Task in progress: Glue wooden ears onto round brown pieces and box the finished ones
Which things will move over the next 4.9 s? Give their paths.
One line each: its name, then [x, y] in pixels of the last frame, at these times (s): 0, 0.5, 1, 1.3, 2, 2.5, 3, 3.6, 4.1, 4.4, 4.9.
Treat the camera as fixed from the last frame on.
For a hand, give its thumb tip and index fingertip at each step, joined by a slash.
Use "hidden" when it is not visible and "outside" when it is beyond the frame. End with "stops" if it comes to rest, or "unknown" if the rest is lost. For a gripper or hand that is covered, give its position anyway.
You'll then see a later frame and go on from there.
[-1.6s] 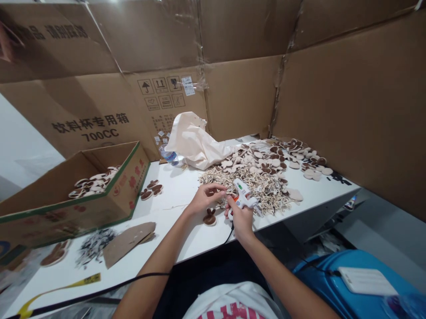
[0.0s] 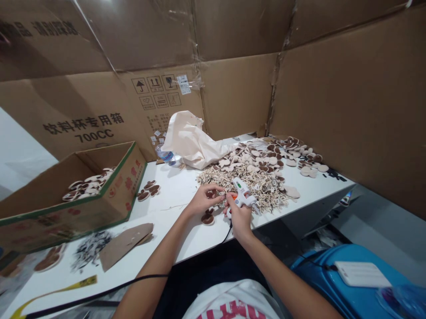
left hand: [226, 197]/[226, 192] [217, 185]/[216, 184] [222, 190]/[223, 189] [225, 194]/[225, 194] [224, 193]/[225, 193] [226, 195]/[226, 192] [225, 193]/[225, 194] [224, 191]/[224, 194] [221, 188]/[220, 189] [225, 193]/[224, 192] [225, 194]/[227, 195]

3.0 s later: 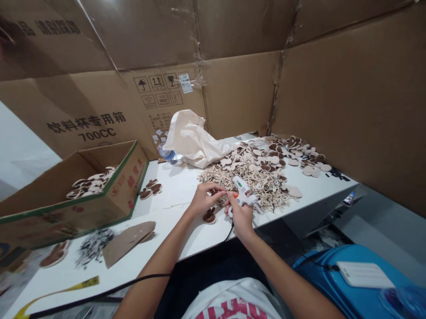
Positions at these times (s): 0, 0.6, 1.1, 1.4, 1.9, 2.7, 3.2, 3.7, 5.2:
left hand: [226, 192]/[226, 193] [226, 190]/[226, 192] [222, 187]/[222, 187] [226, 192]/[225, 191] [227, 193]/[228, 194] [217, 183]/[216, 185] [216, 180]/[213, 182] [224, 189]/[222, 189] [211, 177]/[206, 178]

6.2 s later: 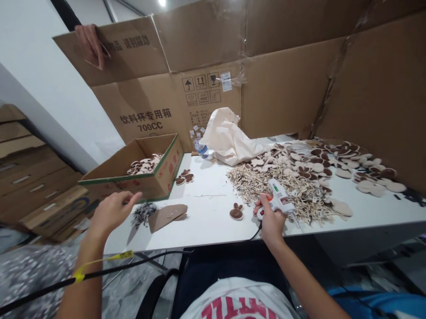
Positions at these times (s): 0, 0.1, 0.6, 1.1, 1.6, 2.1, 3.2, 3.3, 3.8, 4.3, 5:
left hand: [141, 196]/[135, 202] [143, 190]/[139, 198] [239, 186]/[241, 186] [253, 197]/[257, 193] [244, 186]/[242, 186] [241, 184]/[237, 183] [240, 191]/[238, 189] [240, 192]/[238, 191] [240, 202]/[238, 203] [240, 205]/[239, 198] [239, 207]/[240, 202]
right hand: [261, 193]/[263, 199] [261, 193]/[262, 199] [258, 192]/[258, 198] [256, 191]/[255, 198] [257, 191]/[255, 195] [258, 190]/[256, 196] stops

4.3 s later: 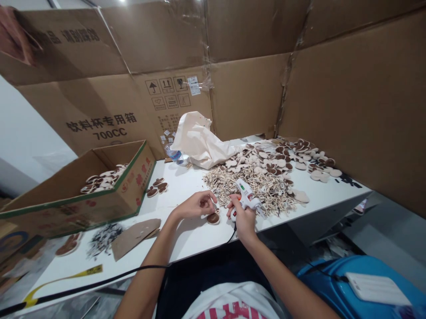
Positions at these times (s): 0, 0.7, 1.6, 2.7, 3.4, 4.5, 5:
brown bunny-shaped piece: [213, 218] [213, 218] [213, 218] [219, 200] [223, 199] stops
left hand: [216, 212]/[216, 205] [216, 214]/[216, 209] [215, 215]/[213, 211] [218, 195]/[215, 195] [221, 197]/[220, 193] stops
right hand: [233, 195]/[232, 202] [233, 194]/[233, 203] [233, 194]/[232, 200] [223, 199]/[225, 196] stops

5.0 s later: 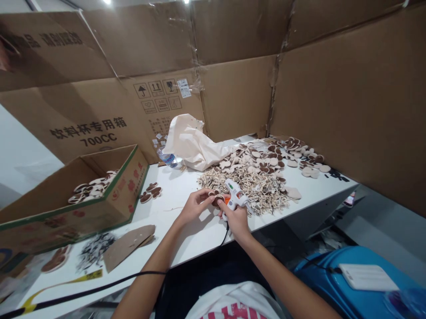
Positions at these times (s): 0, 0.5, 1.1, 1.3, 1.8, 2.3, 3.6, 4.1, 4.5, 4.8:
white hot glue gun: [235, 195] [234, 195] [234, 195] [235, 195] [233, 195] [234, 195] [228, 196] [225, 198] stops
brown bunny-shaped piece: [217, 199] [216, 201] [214, 200] [215, 201] [215, 201] [214, 200] [204, 185] stops
left hand: [215, 197]/[216, 196] [215, 197]/[213, 202] [214, 197]/[213, 200] [217, 199]/[216, 202] [216, 198]/[215, 202] [214, 197]/[215, 199] [206, 188]/[202, 185] stops
right hand: [219, 199]/[222, 198] [218, 200]/[221, 199] [218, 199]/[220, 199] [219, 199]/[221, 199] [218, 199]/[221, 199] [218, 199]/[219, 200] [219, 199]/[220, 207] [218, 202]/[216, 210] [216, 201]/[215, 213] [217, 201]/[217, 218]

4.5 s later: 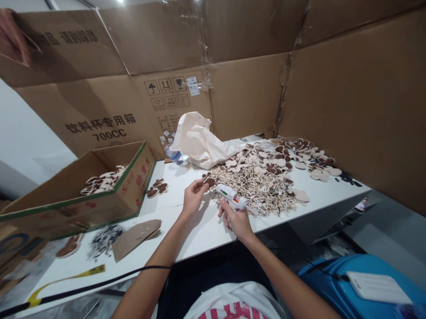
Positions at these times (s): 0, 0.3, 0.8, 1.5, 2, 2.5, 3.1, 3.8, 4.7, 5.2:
white hot glue gun: [231, 197] [231, 197] [231, 197] [232, 197] [232, 197] [233, 197] [232, 197] [242, 194] [246, 194] [246, 194]
brown bunny-shaped piece: [210, 182] [211, 181] [211, 181] [211, 181] [211, 181] [210, 181] [211, 182] [222, 200] stops
left hand: [210, 184]/[207, 182] [211, 184]/[209, 183] [211, 185]/[209, 182] [211, 184]/[208, 182] [211, 184]/[208, 182] [210, 184]/[208, 182] [211, 184]/[208, 182] [221, 198]/[222, 199] [209, 190]/[210, 192] [210, 196]/[211, 195]
right hand: [221, 199]/[221, 211] [222, 199]/[222, 215] [223, 199]/[223, 217] [223, 201]/[223, 218] [224, 200]/[224, 216] [223, 200]/[224, 216] [223, 201]/[223, 211] [230, 194]/[230, 199] [232, 194]/[234, 199] [231, 193]/[235, 199]

